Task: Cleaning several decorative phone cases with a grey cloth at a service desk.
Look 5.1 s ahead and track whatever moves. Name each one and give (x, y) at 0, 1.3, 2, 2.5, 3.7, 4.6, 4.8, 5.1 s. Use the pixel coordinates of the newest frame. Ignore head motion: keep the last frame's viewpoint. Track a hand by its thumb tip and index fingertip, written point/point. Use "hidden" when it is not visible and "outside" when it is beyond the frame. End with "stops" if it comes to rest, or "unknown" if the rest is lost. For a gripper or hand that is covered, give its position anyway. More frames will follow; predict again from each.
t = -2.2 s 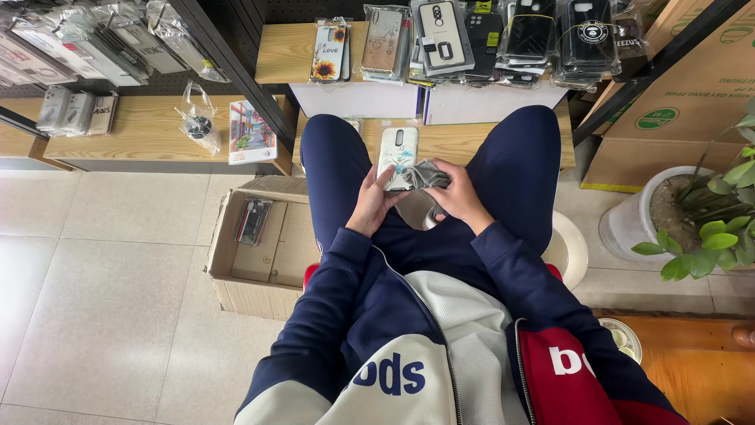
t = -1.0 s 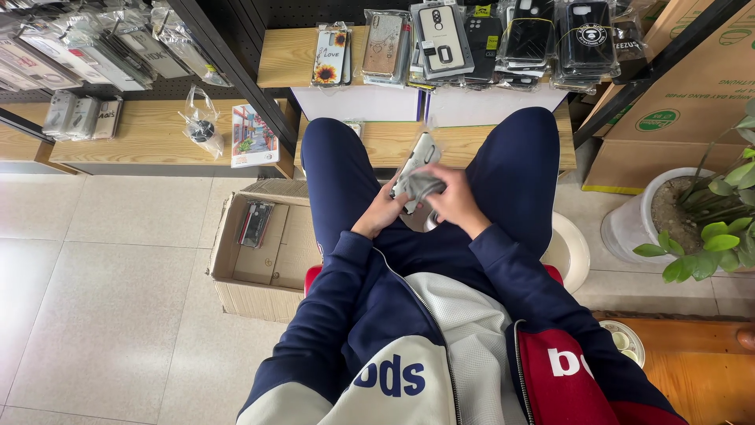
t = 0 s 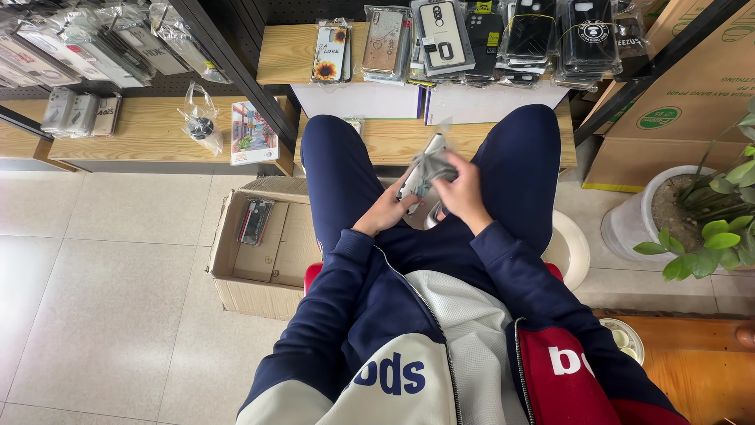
white phone case with blue flowers in clear wrap: (422, 169) (399, 149) (404, 152) (426, 174) (392, 151) (427, 176) (427, 173) (420, 167)
grey cloth: (434, 169) (424, 177) (437, 168) (466, 152) (422, 184) (462, 152) (466, 152) (424, 177)
left hand: (419, 201)/(417, 168) (396, 179)/(390, 160) (398, 180)/(394, 159) (400, 201)/(415, 176) (385, 181)/(390, 159) (409, 204)/(419, 169) stops
right hand: (433, 176)/(431, 161) (423, 182)/(415, 169) (431, 173)/(427, 160) (453, 152)/(457, 147) (416, 190)/(412, 178) (452, 156)/(457, 147) (454, 157)/(460, 147) (427, 182)/(419, 168)

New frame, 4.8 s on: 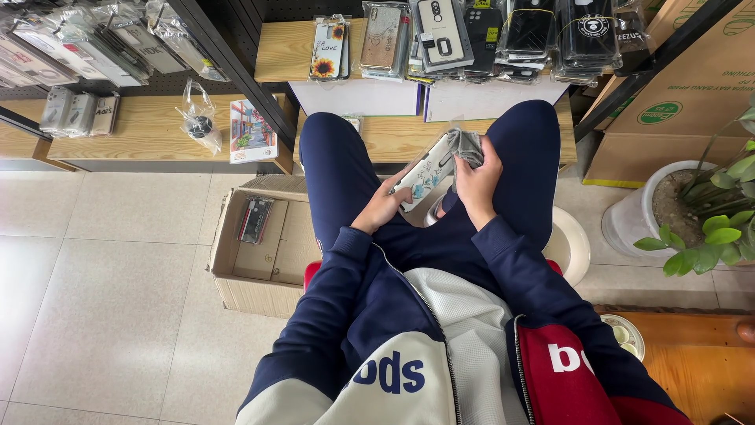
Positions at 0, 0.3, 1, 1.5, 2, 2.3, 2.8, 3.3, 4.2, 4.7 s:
white phone case with blue flowers in clear wrap: (427, 170) (420, 164) (416, 163) (420, 166) (418, 164) (409, 156) (420, 166) (407, 154) (406, 154) (418, 167)
grey cloth: (466, 148) (424, 174) (417, 182) (452, 153) (457, 150) (432, 163) (463, 146) (440, 160) (452, 151) (441, 160)
left hand: (408, 201)/(417, 167) (408, 196)/(415, 162) (409, 191)/(412, 162) (413, 196)/(421, 156) (401, 193)/(409, 155) (395, 186)/(401, 153) (401, 193)/(415, 162) (391, 172)/(393, 158) (389, 162)/(398, 154) (393, 159)/(419, 164)
right hand: (454, 153)/(460, 143) (427, 178)/(419, 164) (416, 187)/(409, 176) (447, 161)/(445, 147) (455, 164)/(454, 143) (434, 170)/(427, 153) (462, 163)/(462, 138) (440, 166)/(432, 150) (447, 158)/(448, 145) (443, 173)/(435, 155)

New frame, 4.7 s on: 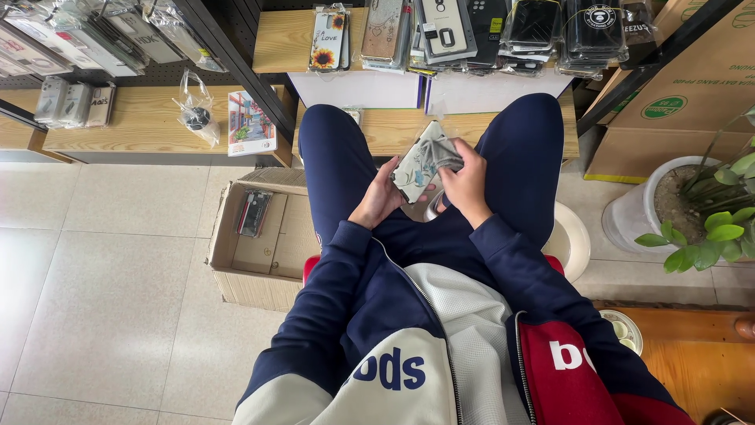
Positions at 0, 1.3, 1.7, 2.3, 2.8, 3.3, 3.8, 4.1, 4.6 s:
white phone case with blue flowers in clear wrap: (420, 162) (411, 141) (411, 145) (409, 148) (402, 143) (416, 150) (430, 168) (426, 156) (426, 157)
grey cloth: (444, 155) (416, 176) (449, 151) (461, 143) (427, 167) (446, 152) (467, 141) (439, 156) (470, 142)
left hand: (395, 154)/(421, 159) (389, 154)/(392, 157) (387, 149)/(392, 154) (384, 150)/(391, 151) (380, 148)/(386, 149) (402, 157)/(397, 153) (423, 177)/(423, 164) (422, 175)/(420, 159) (417, 169)/(419, 157)
right hand: (445, 168)/(438, 150) (418, 179)/(407, 167) (448, 162)/(443, 144) (455, 150)/(456, 139) (422, 170)/(420, 161) (441, 159)/(439, 148) (458, 151)/(460, 137) (442, 165)/(439, 144) (461, 149)/(463, 139)

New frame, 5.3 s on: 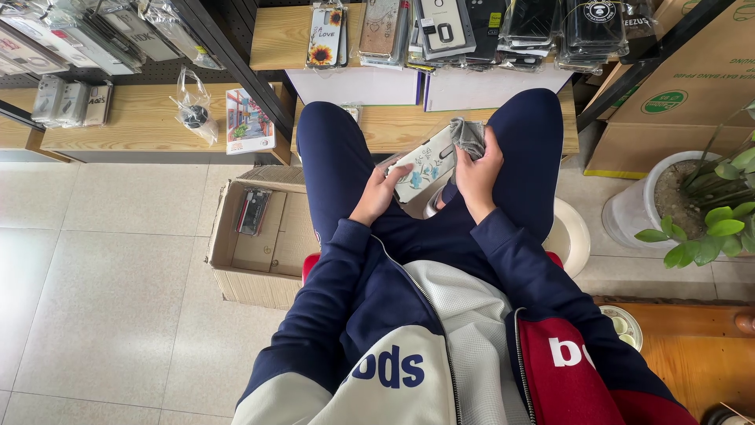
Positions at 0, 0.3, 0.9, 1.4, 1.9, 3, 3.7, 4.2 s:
white phone case with blue flowers in clear wrap: (426, 163) (418, 155) (413, 139) (426, 152) (421, 147) (405, 138) (418, 152) (396, 135)
grey cloth: (468, 138) (469, 137) (437, 157) (474, 136) (434, 154) (423, 165) (463, 141) (423, 166)
left hand: (412, 170)/(417, 166) (404, 161)/(406, 158) (407, 154)/(406, 140) (423, 175)/(421, 154) (415, 171)/(413, 152) (399, 156)/(386, 141) (413, 165)/(401, 147) (395, 153)/(376, 137)
right hand: (457, 143)/(463, 138) (458, 141)/(464, 137) (434, 167)/(428, 150) (463, 141)/(469, 131) (439, 161)/(436, 146) (425, 173)/(419, 162) (457, 146)/(457, 138) (424, 174)/(417, 162)

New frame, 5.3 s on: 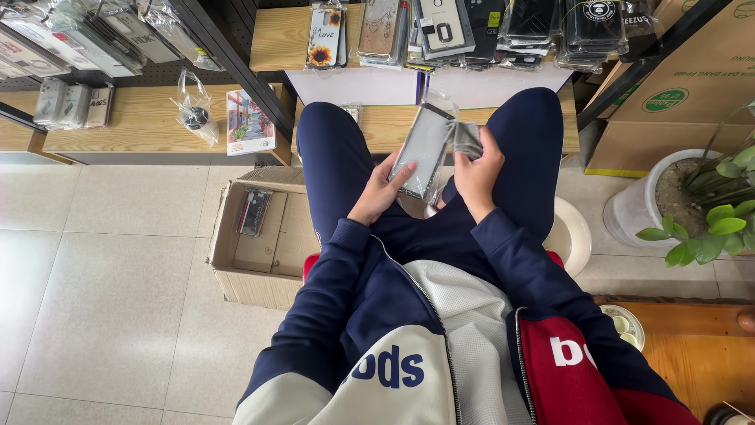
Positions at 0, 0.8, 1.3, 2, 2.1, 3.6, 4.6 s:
white phone case with blue flowers in clear wrap: (422, 151) (430, 169) (419, 151) (424, 166) (427, 168) (397, 141) (409, 149)
grey cloth: (467, 139) (467, 138) (462, 140) (444, 148) (455, 143) (404, 189) (412, 183)
left hand: (412, 166)/(411, 149) (424, 185)/(425, 161) (405, 175)/(406, 159) (412, 184)/(418, 158) (413, 186)/(420, 159) (366, 146)/(390, 147) (383, 151)/(400, 156)
right hand: (463, 153)/(462, 137) (463, 151)/(463, 135) (459, 156)/(458, 137) (447, 159)/(441, 141) (454, 155)/(451, 136) (411, 188)/(394, 179) (420, 184)/(402, 171)

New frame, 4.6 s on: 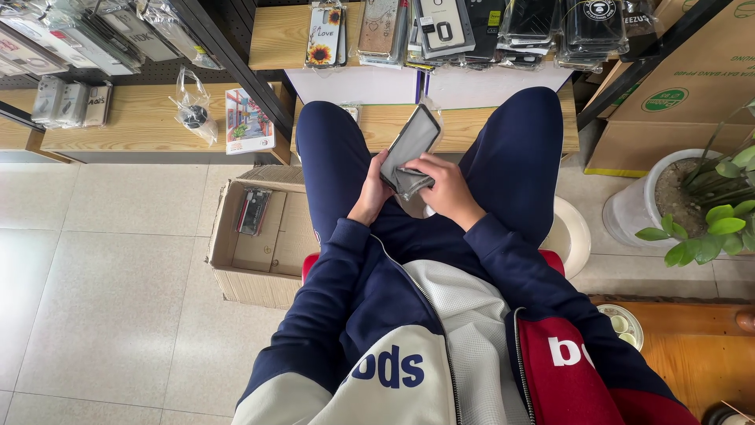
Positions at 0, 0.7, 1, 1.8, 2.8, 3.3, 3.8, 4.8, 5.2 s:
white phone case with blue flowers in clear wrap: (409, 148) (414, 151) (422, 158) (421, 159) (417, 153) (396, 138) (424, 162) (410, 145) (422, 162)
grey cloth: (412, 182) (413, 180) (437, 154) (442, 150) (456, 142) (418, 170) (464, 136) (430, 159) (455, 141)
left hand: (383, 149)/(400, 154) (393, 151)/(402, 155) (401, 151)/(406, 158) (401, 154)/(406, 157) (393, 150)/(398, 153) (369, 143)/(377, 144) (398, 156)/(405, 153) (390, 149)/(408, 155) (400, 157)/(410, 159)
right hand: (420, 183)/(402, 169) (416, 178)/(402, 168) (439, 161)/(430, 141) (443, 161)/(438, 138) (455, 156)/(450, 137) (419, 174)/(411, 162) (464, 147)/(463, 131) (431, 168)/(421, 155) (454, 153)/(451, 133)

